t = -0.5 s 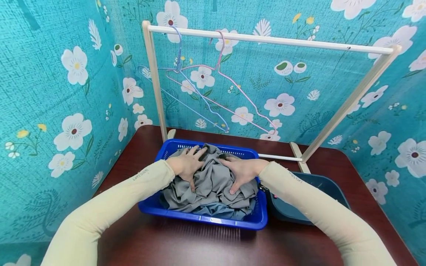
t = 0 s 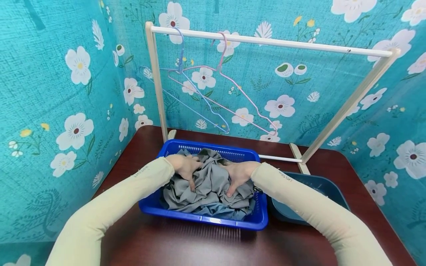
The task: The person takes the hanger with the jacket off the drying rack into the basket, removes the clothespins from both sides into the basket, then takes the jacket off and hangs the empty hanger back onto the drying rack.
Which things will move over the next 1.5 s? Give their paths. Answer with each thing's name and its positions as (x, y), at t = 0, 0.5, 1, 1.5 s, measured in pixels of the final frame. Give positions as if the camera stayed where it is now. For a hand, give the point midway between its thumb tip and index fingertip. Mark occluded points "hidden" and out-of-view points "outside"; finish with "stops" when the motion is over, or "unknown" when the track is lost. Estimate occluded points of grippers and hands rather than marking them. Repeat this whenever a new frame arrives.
left hand: (206, 175) (204, 185) (204, 174) (201, 183)

